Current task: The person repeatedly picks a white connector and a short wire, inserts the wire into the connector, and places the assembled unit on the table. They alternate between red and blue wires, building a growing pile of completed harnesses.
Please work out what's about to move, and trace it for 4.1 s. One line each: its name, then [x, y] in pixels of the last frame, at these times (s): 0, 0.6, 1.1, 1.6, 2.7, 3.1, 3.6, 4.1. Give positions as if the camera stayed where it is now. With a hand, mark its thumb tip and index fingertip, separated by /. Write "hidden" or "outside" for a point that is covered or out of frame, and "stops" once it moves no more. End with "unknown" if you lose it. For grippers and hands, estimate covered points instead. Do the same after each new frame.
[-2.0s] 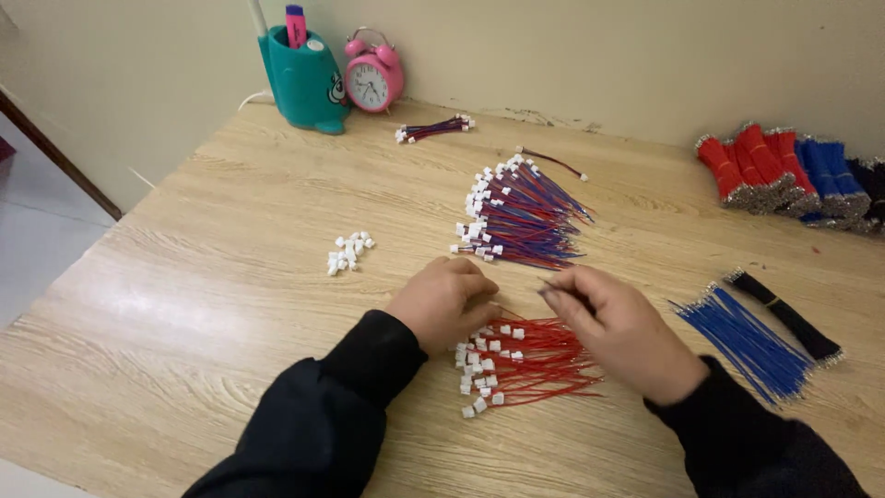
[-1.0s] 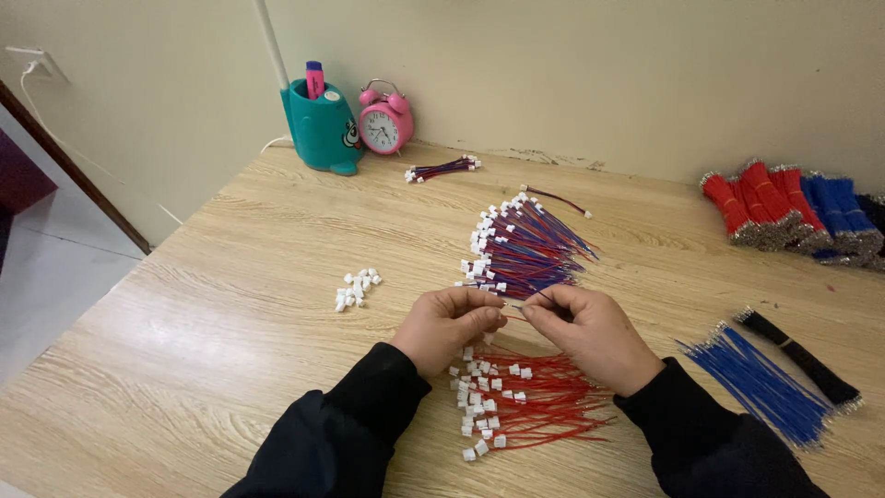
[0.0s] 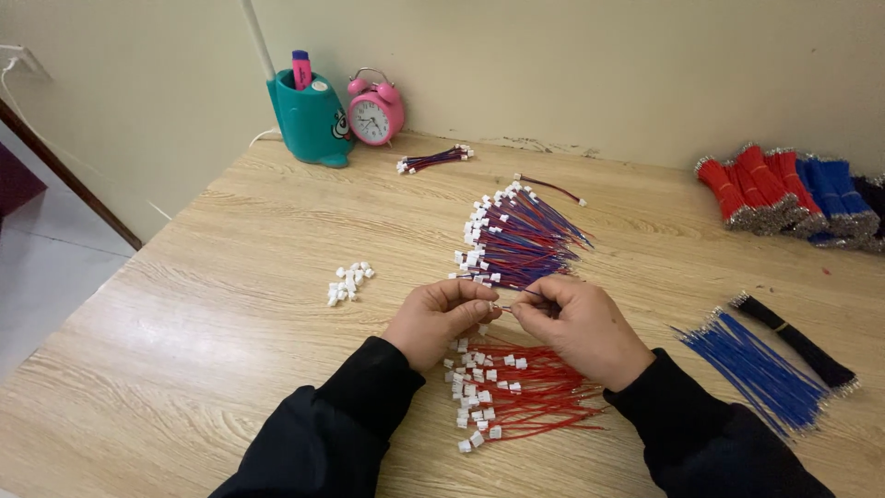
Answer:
few thin blue wires: [524, 296] [523, 295] [520, 301] [530, 271] [505, 299] stops
left hand: [489, 305]/[495, 296] [487, 311]/[493, 299] [493, 311]/[499, 301] [483, 299]/[485, 276] [490, 314]/[491, 298] stops
right hand: [516, 312]/[519, 314] [514, 310]/[519, 312] [512, 309]/[515, 309] [532, 274]/[527, 273] [515, 307]/[511, 312] stops

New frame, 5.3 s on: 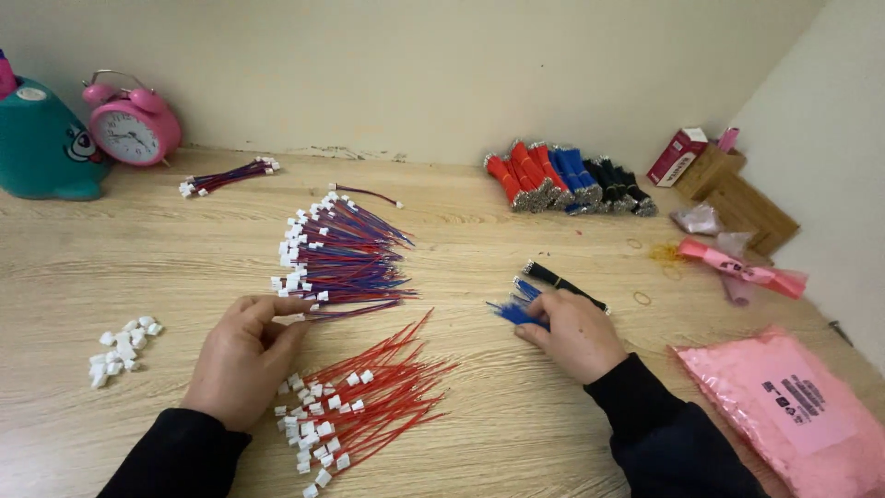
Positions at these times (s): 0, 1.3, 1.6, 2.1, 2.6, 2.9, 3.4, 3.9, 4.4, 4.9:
bunch of blue wires: [526, 310] [554, 301] [461, 306] [345, 302] [347, 323] [351, 325] [350, 315] stops
red wire with white connector: hidden hidden hidden hidden hidden hidden [320, 376] [314, 372] [323, 330] [327, 330]
left hand: [301, 329]/[310, 309] [304, 323]/[307, 311] [295, 300]/[315, 279] [314, 339]/[315, 324] [308, 393]/[311, 379] [301, 376]/[307, 361] [307, 378]/[306, 368] [296, 379]/[300, 366] [311, 344]/[308, 326] [314, 337]/[318, 322]
right hand: [517, 331]/[531, 322] [558, 296]/[577, 310] [473, 317]/[485, 321] [354, 306]/[354, 315] [344, 336]/[344, 338] [347, 344]/[351, 351] [343, 332]/[351, 344] [336, 329]/[338, 334] [338, 317]/[344, 332] [340, 318]/[344, 333]

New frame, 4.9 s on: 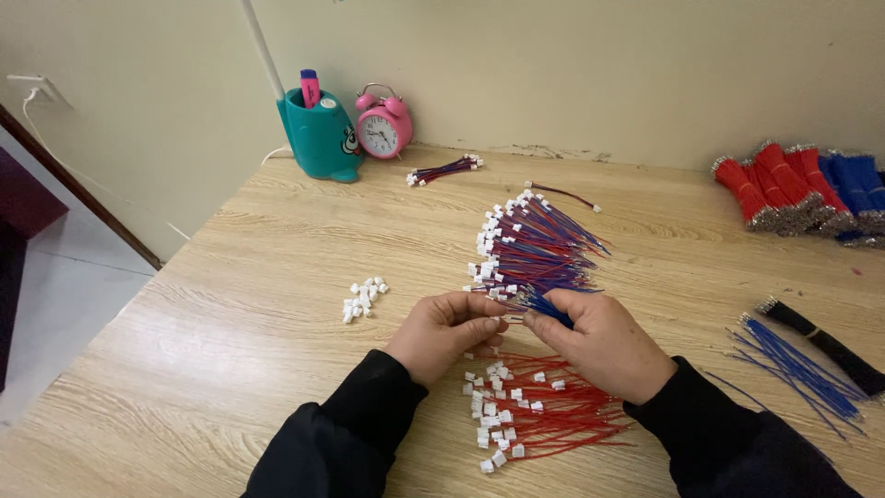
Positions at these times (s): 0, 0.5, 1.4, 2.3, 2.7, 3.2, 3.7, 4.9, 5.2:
bunch of blue wires: [548, 308] [545, 311] [541, 316] [533, 320] [533, 315] [571, 272] [570, 283] [547, 306] [553, 299]
red wire with white connector: hidden hidden hidden hidden hidden hidden [514, 356] [514, 320] [522, 327]
left hand: [498, 325]/[503, 311] [498, 326]/[502, 312] [497, 331]/[503, 317] [501, 330]/[505, 320] [499, 324]/[505, 313] [487, 326]/[496, 287] [499, 353]/[501, 343] [498, 319]/[508, 314] [500, 329]/[505, 308]
right hand: [529, 314]/[530, 328] [533, 317]/[536, 332] [531, 327]/[547, 336] [520, 330]/[537, 340] [523, 326]/[527, 335] [557, 272]/[562, 299] [553, 290]/[562, 301] [524, 315]/[536, 330] [542, 306]/[543, 322]

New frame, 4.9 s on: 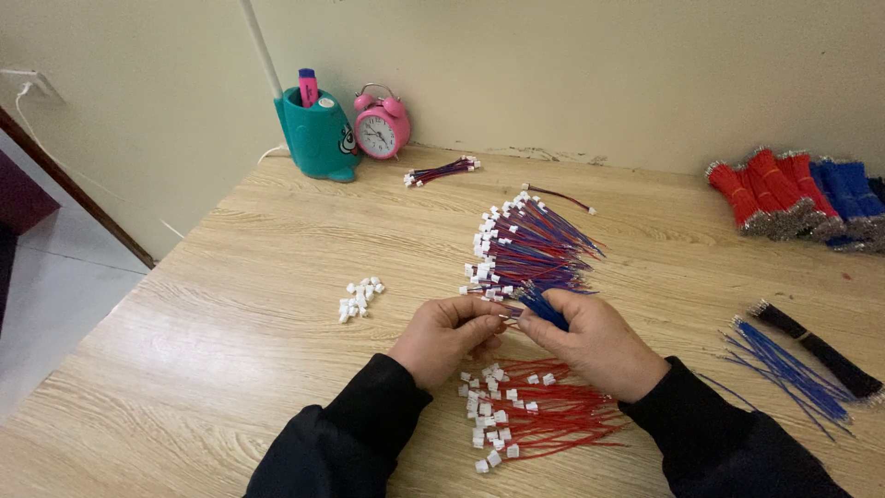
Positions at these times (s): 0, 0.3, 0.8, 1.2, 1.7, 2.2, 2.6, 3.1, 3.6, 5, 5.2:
bunch of blue wires: [543, 307] [549, 301] [540, 317] [539, 315] [537, 317] [535, 318] [535, 311] [554, 278] [525, 313] [537, 310] [536, 309]
red wire with white connector: hidden hidden hidden hidden hidden hidden hidden hidden [503, 347] [504, 323] [503, 322]
left hand: [495, 320]/[504, 315] [496, 330]/[502, 309] [497, 326]/[499, 302] [500, 328]/[500, 303] [498, 329]/[501, 304] [500, 330]/[504, 316] [499, 326]/[503, 311] [476, 345]/[476, 324] [476, 343]/[477, 331] [489, 321]/[497, 308] [488, 320]/[497, 305]
right hand: [521, 316]/[532, 330] [539, 307]/[539, 323] [526, 325]/[532, 335] [528, 323]/[535, 336] [526, 327]/[540, 338] [521, 323]/[527, 333] [519, 317]/[521, 326] [552, 284]/[553, 311] [522, 310]/[528, 336] [519, 318]/[526, 331] [519, 318]/[525, 329]

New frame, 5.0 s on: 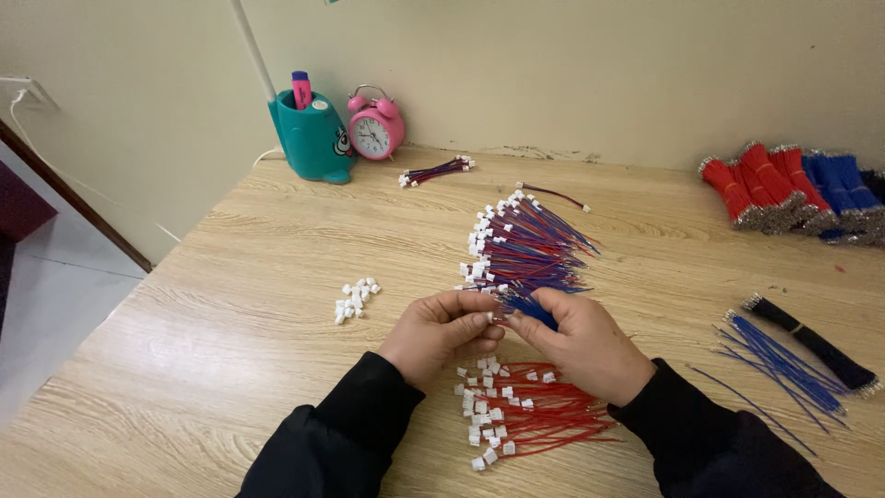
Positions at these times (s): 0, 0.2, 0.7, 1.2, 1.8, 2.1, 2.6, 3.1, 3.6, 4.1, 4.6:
bunch of blue wires: [532, 307] [532, 306] [532, 306] [529, 311] [580, 259] [541, 283] [534, 297] [531, 315] [528, 314] [538, 303] [539, 304]
red wire with white connector: hidden hidden hidden hidden hidden [517, 369] [516, 347] [503, 324] [505, 331] [504, 316] [505, 318]
left hand: [486, 320]/[494, 306] [485, 318]/[493, 303] [487, 320]/[494, 303] [495, 322]/[499, 309] [481, 313]/[484, 287] [500, 378]/[503, 359] [498, 340]/[502, 332] [498, 322]/[497, 314] [501, 326]/[499, 322] [487, 313]/[490, 301] [493, 319]/[494, 303]
right hand: [515, 316]/[522, 329] [515, 316]/[521, 327] [513, 318]/[519, 329] [510, 316]/[521, 330] [571, 260]/[566, 284] [538, 286]/[544, 318] [515, 296]/[530, 327] [503, 314]/[514, 336] [507, 319]/[520, 338] [514, 313]/[517, 321] [520, 317]/[523, 318]

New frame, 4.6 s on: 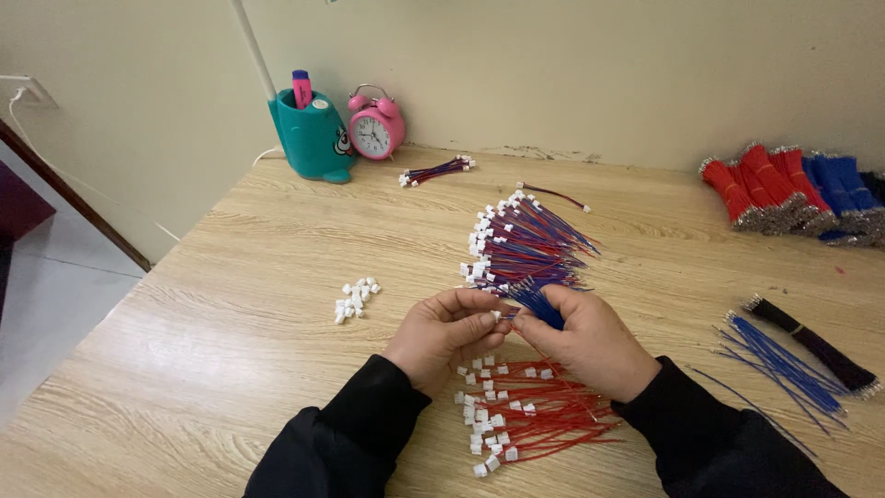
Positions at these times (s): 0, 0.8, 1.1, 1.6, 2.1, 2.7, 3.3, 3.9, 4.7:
bunch of blue wires: [539, 304] [538, 296] [587, 260] [532, 305] [532, 309] [541, 310] stops
red wire with white connector: hidden hidden hidden [511, 362] [512, 335] [511, 328] [511, 325] [513, 324] [506, 322]
left hand: [494, 319]/[495, 303] [487, 310]/[485, 295] [475, 302]/[473, 282] [498, 363]/[495, 351] [492, 330]/[497, 313] [493, 313]/[494, 311] [499, 318]/[501, 316] [504, 320]/[504, 317] [490, 316]/[498, 309]
right hand: [520, 317]/[524, 318] [517, 300]/[520, 317] [571, 260]/[575, 287] [520, 306]/[534, 334] [514, 301]/[531, 333] [515, 309]/[520, 330] [518, 314]/[521, 326] [517, 300]/[532, 328] [516, 314]/[518, 312]

